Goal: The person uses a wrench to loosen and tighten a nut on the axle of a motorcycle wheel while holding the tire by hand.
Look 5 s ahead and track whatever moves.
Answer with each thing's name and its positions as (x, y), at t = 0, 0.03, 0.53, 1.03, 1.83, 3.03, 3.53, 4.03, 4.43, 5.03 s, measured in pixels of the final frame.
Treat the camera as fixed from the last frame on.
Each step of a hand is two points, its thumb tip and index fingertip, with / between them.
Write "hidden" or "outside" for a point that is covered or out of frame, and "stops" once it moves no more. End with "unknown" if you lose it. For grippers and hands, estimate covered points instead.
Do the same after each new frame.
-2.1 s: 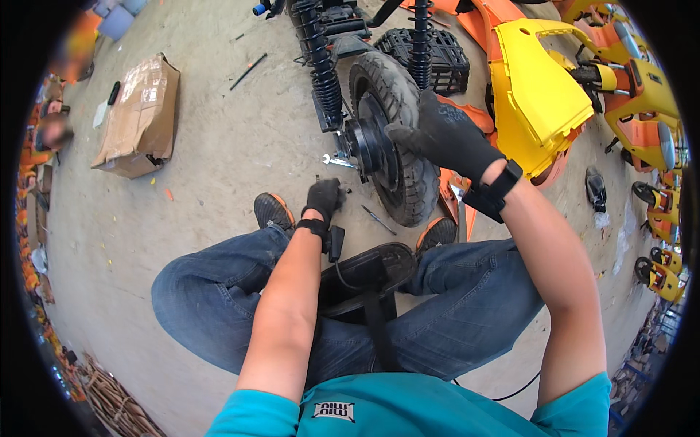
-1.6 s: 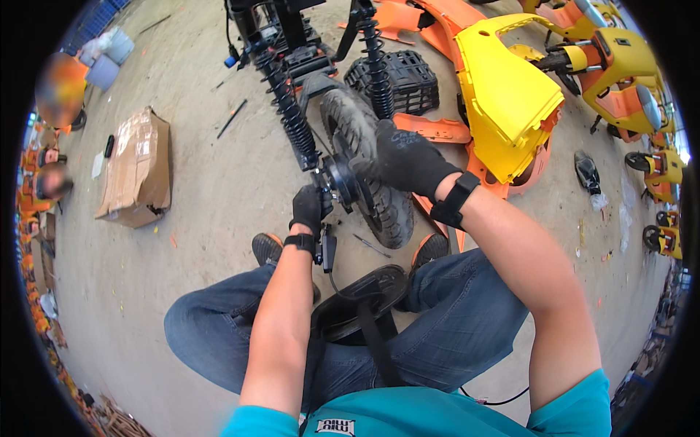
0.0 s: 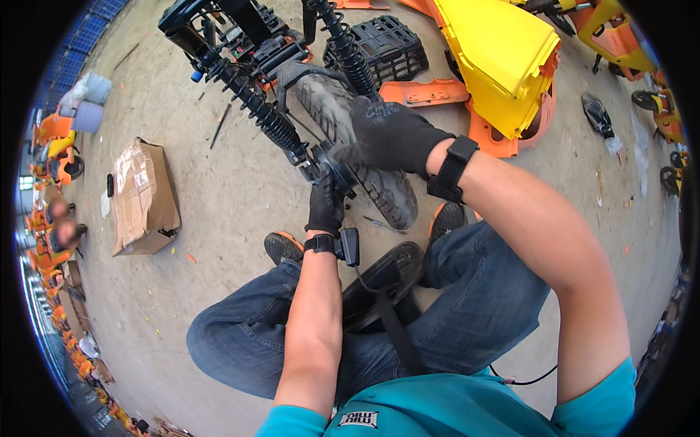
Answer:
left hand: (326, 169)/(336, 165) (325, 169)/(335, 165) (334, 167)/(342, 164) (332, 166)/(345, 167) (334, 163)/(343, 165) (323, 173)/(337, 168) (333, 172)/(347, 167) (338, 172)/(350, 167) (323, 170)/(342, 164) (328, 169)/(342, 175)
right hand: (340, 160)/(364, 116) (339, 161)/(363, 116) (344, 156)/(370, 119) (346, 155)/(372, 119) (360, 162)/(359, 126) (343, 156)/(366, 120) (348, 158)/(365, 125) (358, 161)/(362, 119) (340, 156)/(370, 119) (343, 160)/(368, 125)

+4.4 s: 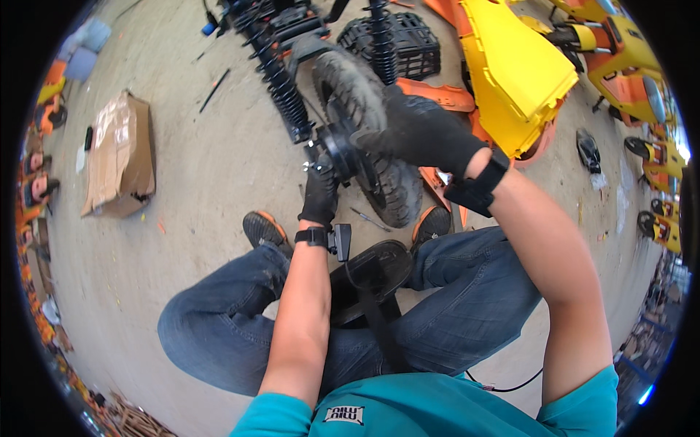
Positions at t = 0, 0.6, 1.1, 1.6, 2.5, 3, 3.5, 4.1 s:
motorcycle wheel with black tire: (364, 140) (365, 139) (364, 137) (370, 140) (374, 160) (371, 152) (367, 148) (365, 149)
left hand: (325, 153)/(344, 150) (328, 153)/(340, 161) (334, 155)/(345, 158) (326, 156)/(339, 152) (323, 151)/(337, 151) (325, 157)/(337, 149) (340, 179)/(337, 159) (358, 172)/(344, 149)
right hand: (359, 142)/(393, 110) (360, 147)/(390, 116) (360, 147)/(393, 110) (362, 142)/(379, 104) (353, 128)/(362, 111) (367, 135)/(393, 118) (417, 119)/(390, 115) (398, 126)/(388, 99)

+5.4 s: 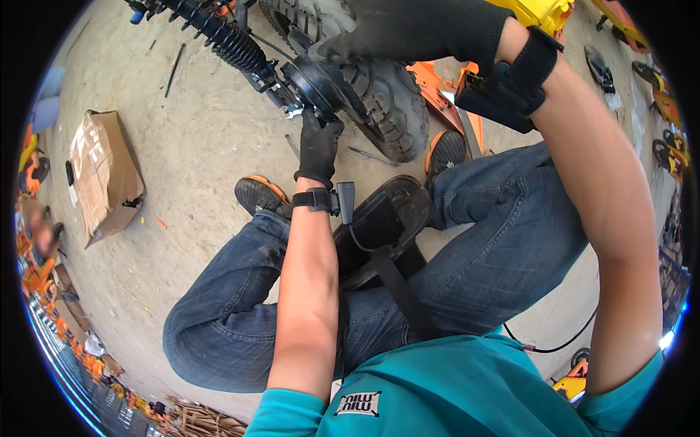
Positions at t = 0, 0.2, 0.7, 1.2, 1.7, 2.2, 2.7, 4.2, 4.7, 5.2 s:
motorcycle wheel with black tire: (350, 76) (351, 76) (350, 78) (352, 76) (333, 80) (356, 75) (341, 71) stops
left hand: (340, 121)/(331, 103) (339, 120)/(328, 104) (334, 118)/(326, 106) (334, 119)/(326, 107) (290, 121)/(284, 120) (288, 115)/(284, 111) (270, 117)/(272, 113) (258, 102)/(282, 100) (289, 105)/(292, 103) (263, 102)/(270, 96)
right hand: (329, 50)/(373, 26) (329, 52)/(373, 27) (325, 47)/(373, 29) (327, 53)/(367, 30) (306, 6)/outside outside outside (368, 8)/(359, 6) (389, 6)/(378, 7) (457, 137)/(466, 129)

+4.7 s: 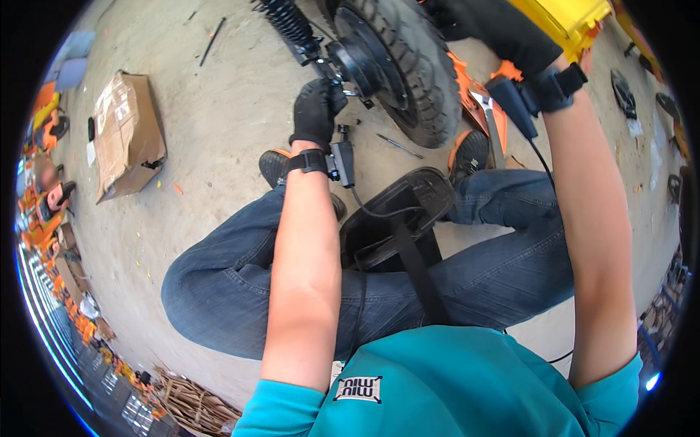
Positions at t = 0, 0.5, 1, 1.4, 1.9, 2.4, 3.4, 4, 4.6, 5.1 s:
large adjustable wrench: (491, 126) (493, 125) (508, 106) (605, 90) (360, 157) (320, 138) (310, 125) (373, 144) (369, 133) (341, 150)
metal axle nut: (337, 81) (329, 72) (332, 84) (323, 85) (323, 85) (310, 87) (275, 89) (323, 86) (347, 85) (335, 72)
left hand: (331, 82)/(333, 81) (308, 74)/(314, 70) (307, 67)/(325, 70) (295, 58)/(304, 64) outside outside outside outside outside outside
right hand: (441, 3)/(429, 3) (484, 141)/(493, 135) (517, 121)/(522, 116) (611, 132)/(589, 117) (409, 169)/(409, 172) (370, 161)/(378, 160) (359, 150)/(376, 163) (384, 191)/(398, 185) (370, 164)/(378, 161) (360, 183)/(362, 181)

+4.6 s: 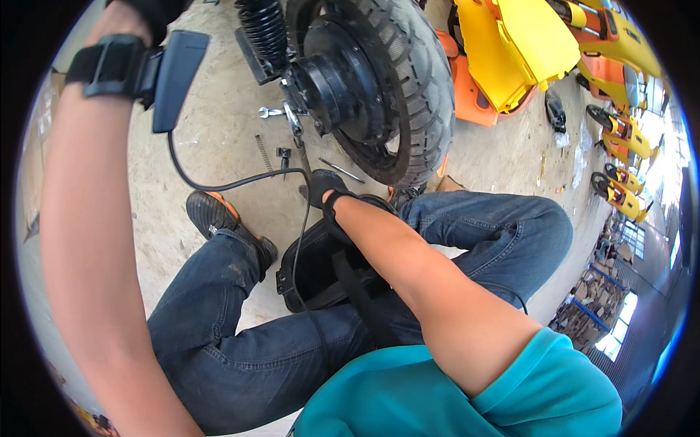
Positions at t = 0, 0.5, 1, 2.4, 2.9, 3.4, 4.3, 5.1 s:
large adjustable wrench: (303, 156) (276, 178) (362, 185) (320, 131) (331, 173) (319, 146) (356, 161) (335, 171)
metal axle nut: (291, 109) (288, 100) (288, 100) (284, 115) (326, 102) (317, 95) (279, 119) (296, 100)
right hand: (303, 188)/(310, 184) (297, 212)/(298, 209) (397, 234)/(402, 226) (337, 145)/(348, 127) (326, 208)/(330, 193) (305, 178)/(306, 183) (388, 210)/(395, 197) (347, 214)/(352, 209)

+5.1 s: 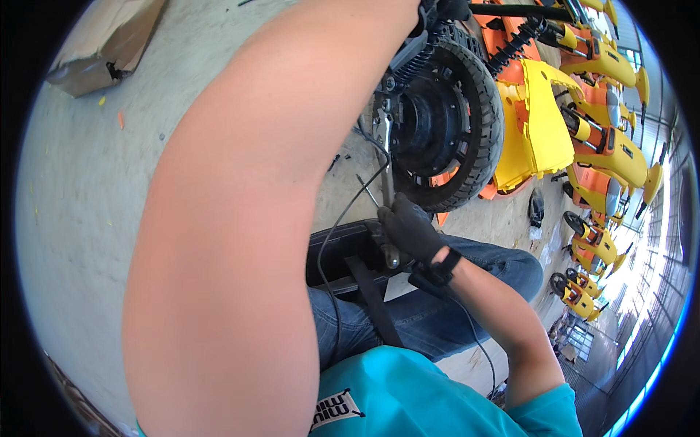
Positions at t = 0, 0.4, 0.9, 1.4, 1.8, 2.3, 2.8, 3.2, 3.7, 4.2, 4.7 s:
large adjustable wrench: (387, 184) (368, 184) (353, 165) (336, 163) (368, 177) (404, 192) (390, 179) (373, 184) (360, 172) (354, 162) (356, 172)
metal axle nut: (386, 118) (382, 120) (368, 123) (349, 116) (373, 117) (383, 121) (384, 121) (378, 119) (366, 125) (357, 121) (364, 122)
left hand: (446, 20)/(440, 14) (454, 11)/(429, 9) (447, 15)/(427, 5) (458, 6)/(447, 7) outside (433, 5)/(438, 4) (435, 7)/(438, 4) outside/(431, 2) outside (432, 2)/(428, 1) (448, 10)/(423, 6)
right hand: (383, 221)/(388, 219) (358, 220)/(357, 217) (338, 192)/(341, 192) (326, 188)/(332, 190) (369, 221)/(369, 215) (397, 228)/(398, 229) (387, 219)/(387, 217) (359, 212)/(367, 213) (353, 206)/(358, 209) (345, 189)/(350, 188) (344, 196)/(353, 204)

